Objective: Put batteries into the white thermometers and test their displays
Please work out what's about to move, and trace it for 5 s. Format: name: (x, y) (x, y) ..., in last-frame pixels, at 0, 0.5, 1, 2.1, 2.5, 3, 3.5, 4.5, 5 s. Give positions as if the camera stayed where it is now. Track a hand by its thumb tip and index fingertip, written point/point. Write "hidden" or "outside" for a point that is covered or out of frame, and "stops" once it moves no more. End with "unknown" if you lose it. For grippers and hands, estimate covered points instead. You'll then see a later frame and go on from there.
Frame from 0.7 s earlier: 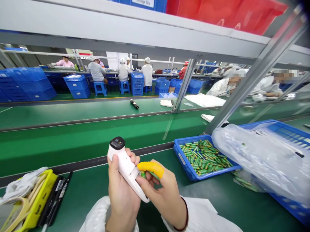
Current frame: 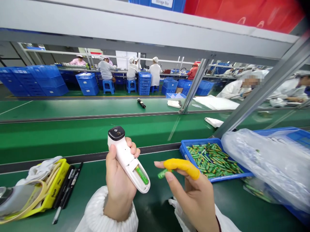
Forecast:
white thermometer: (128, 160) (126, 158) (146, 160) (142, 169) stops
white thermometer: (188, 211) (188, 211) (188, 211) (198, 223) (163, 175) (134, 156) (141, 164) (134, 165) (131, 159)
green battery: (163, 173) (138, 180) (143, 177) hidden hidden hidden hidden hidden hidden
green battery: hidden hidden hidden hidden (196, 153) hidden hidden (147, 179) (146, 174)
green battery: hidden hidden hidden hidden (209, 152) (190, 163) (165, 178) (170, 190) (175, 183)
left hand: (114, 142)/(124, 142) (114, 141)/(125, 144) (146, 141)/(145, 134) (203, 224)/(206, 217) (181, 164)/(173, 151) (127, 140)/(134, 141) (135, 148)/(138, 145) (123, 145)/(135, 146) (118, 143)/(131, 142)
right hand: (164, 172)/(160, 166) (139, 201)/(147, 184) (174, 160)/(171, 157) (195, 153)/(196, 154) (202, 151)/(197, 152) (153, 180)/(145, 181) (157, 172)/(155, 170) (149, 186)/(153, 195) (169, 189)/(169, 183)

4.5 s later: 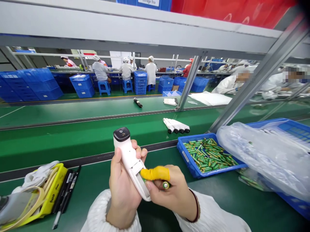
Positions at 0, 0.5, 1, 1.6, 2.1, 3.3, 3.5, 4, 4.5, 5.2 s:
white thermometer: (131, 164) (128, 158) (139, 159) (125, 168) (129, 168) (134, 168) stops
white thermometer: (188, 195) (188, 195) (188, 195) (188, 195) (188, 195) (165, 178) (160, 175) (134, 162) (140, 164) (138, 163)
white thermometer: (168, 125) (168, 125) (168, 125) (151, 127) (143, 128) (231, 205) stops
white thermometer: (173, 125) (173, 125) (173, 125) (155, 127) (147, 131) (241, 201) stops
white thermometer: (178, 125) (178, 125) (178, 125) hidden hidden (246, 198) (243, 193) stops
white thermometer: (184, 126) (184, 126) (184, 126) hidden hidden (271, 190) (238, 184) stops
green battery: (143, 177) (142, 172) (147, 176) (127, 180) (130, 181) hidden hidden hidden hidden hidden
green battery: (166, 186) (169, 179) (144, 179) (125, 180) hidden hidden hidden hidden hidden hidden
left hand: (119, 145)/(130, 145) (113, 143)/(126, 142) (131, 144)/(139, 143) (125, 153)/(127, 148) (130, 161)/(130, 148) unknown
right hand: (146, 183)/(150, 192) (163, 184)/(164, 179) (139, 194)/(142, 170) (151, 127)/(154, 123) (143, 130)/(147, 125) (238, 209)/(216, 183) (219, 160)/(211, 154) (203, 148)/(204, 145) (196, 136)/(200, 137) (174, 156)/(178, 156)

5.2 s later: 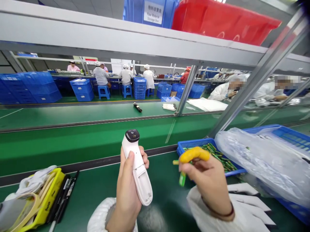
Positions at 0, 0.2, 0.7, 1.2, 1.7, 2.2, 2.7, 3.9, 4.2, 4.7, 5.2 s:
white thermometer: (138, 168) (138, 169) (118, 168) (124, 165) (122, 164) (135, 164) (169, 179) (160, 180) stops
white thermometer: (234, 213) (234, 213) (234, 213) (234, 213) (234, 213) (234, 213) (234, 213) (200, 189) (162, 172) (137, 163) (128, 165)
green battery: (183, 178) (151, 188) (145, 184) (139, 180) (140, 177) (145, 182) hidden hidden hidden hidden hidden
green battery: (176, 162) (168, 164) (147, 167) (154, 170) (136, 183) (140, 185) hidden hidden hidden hidden hidden
green battery: hidden hidden hidden hidden hidden hidden hidden hidden hidden (171, 175) (154, 185)
left hand: (134, 149)/(137, 146) (132, 153)/(135, 150) (113, 154)/(121, 152) (117, 149)/(127, 150) (113, 152)/(119, 149) (131, 151)/(143, 155) (176, 176)/(168, 156) (198, 197)/(198, 192) (167, 159)/(165, 152) (129, 151)/(134, 142) (121, 158)/(122, 146)
right hand: (177, 160)/(181, 160) (143, 175)/(149, 179) (139, 192)/(136, 188) (156, 179)/(147, 166) (139, 193)/(145, 196) (138, 197)/(148, 190) (207, 169)/(203, 156) (193, 162)/(193, 158) (189, 151)/(187, 151) (159, 177)/(152, 171) (139, 176)/(140, 177)

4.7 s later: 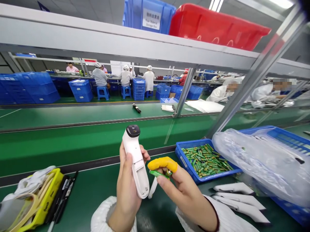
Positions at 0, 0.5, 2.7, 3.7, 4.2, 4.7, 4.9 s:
white thermometer: (136, 162) (126, 164) (126, 171) (120, 183) stops
white thermometer: (241, 208) (241, 208) (241, 208) (236, 211) (216, 215) (164, 176) (136, 176)
green battery: (169, 173) (152, 183) hidden hidden hidden hidden hidden
green battery: hidden hidden hidden hidden hidden (183, 187) (169, 188)
green battery: hidden hidden hidden hidden hidden (202, 181) (164, 209)
left hand: (129, 150)/(133, 142) (121, 156)/(122, 146) (129, 172)/(125, 160) (223, 220)/(232, 219) (206, 222)/(209, 217) (152, 161)/(164, 165) (129, 164)/(144, 166)
right hand: (157, 175)/(150, 170) (138, 174)/(138, 175) (208, 161)/(207, 155) (204, 153)/(205, 152) (210, 150)/(210, 150) (179, 177)/(178, 171) (149, 188)/(150, 199)

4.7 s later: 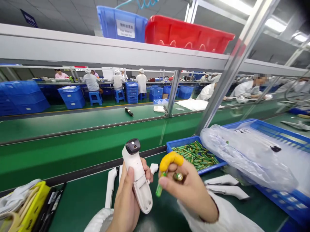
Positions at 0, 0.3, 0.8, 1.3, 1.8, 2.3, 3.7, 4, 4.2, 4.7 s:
white thermometer: (138, 176) (117, 179) (105, 175) (98, 173) (120, 176) (96, 186) (98, 188) stops
white thermometer: (227, 190) (227, 190) (227, 190) (227, 190) (227, 190) (227, 190) (206, 203) (185, 195) (154, 189) (98, 181)
green battery: (161, 185) (146, 187) (112, 192) (111, 187) (123, 199) hidden hidden hidden hidden hidden
green battery: (178, 177) (140, 208) (136, 203) (112, 195) (117, 203) hidden hidden hidden hidden hidden
green battery: hidden hidden hidden hidden hidden hidden hidden hidden (184, 144) (131, 169)
left hand: (132, 162)/(145, 165) (106, 168)/(124, 168) (86, 164)/(107, 163) (83, 167)/(103, 164) (110, 161)/(129, 164) (99, 188)/(93, 175) (195, 214)/(196, 197) (185, 188)/(180, 180) (157, 165)/(151, 163) (95, 153)/(104, 154)
right hand: (156, 176)/(158, 170) (126, 190)/(129, 200) (124, 207)/(126, 199) (115, 211)/(122, 203) (145, 182)/(147, 180) (196, 156)/(192, 152) (189, 155)/(190, 153) (194, 141)/(192, 144) (184, 142)/(181, 141) (130, 168)/(129, 163)

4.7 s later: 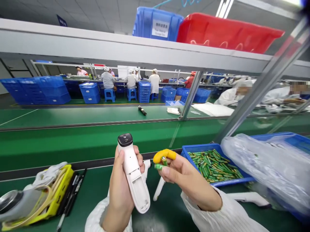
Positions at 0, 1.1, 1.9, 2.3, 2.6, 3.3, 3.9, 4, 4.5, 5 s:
white thermometer: (134, 173) (115, 178) (116, 174) (146, 174) (168, 183) (162, 178) stops
white thermometer: (247, 197) (247, 197) (247, 197) (247, 197) (247, 197) (247, 197) (242, 205) (237, 208) (227, 202) (154, 171)
green battery: (159, 167) hidden (134, 187) (154, 195) (167, 202) hidden hidden hidden hidden hidden
green battery: (164, 160) (155, 214) (133, 196) (150, 197) (165, 202) hidden hidden hidden hidden hidden
left hand: (126, 146)/(132, 148) (102, 158)/(114, 155) (97, 157)/(108, 151) (142, 156)/(144, 147) (175, 166)/(166, 153) (188, 185)/(189, 177) (226, 215)/(227, 214) (219, 212)/(217, 216) (220, 207)/(219, 205) (146, 155)/(155, 153)
right hand: (161, 167)/(156, 161) (131, 227)/(145, 205) (141, 215)/(143, 204) (148, 210)/(146, 189) (196, 165)/(192, 164) (213, 171)/(211, 162) (213, 161)/(213, 160) (213, 161)/(213, 160) (218, 153)/(221, 157) (183, 154)/(179, 156)

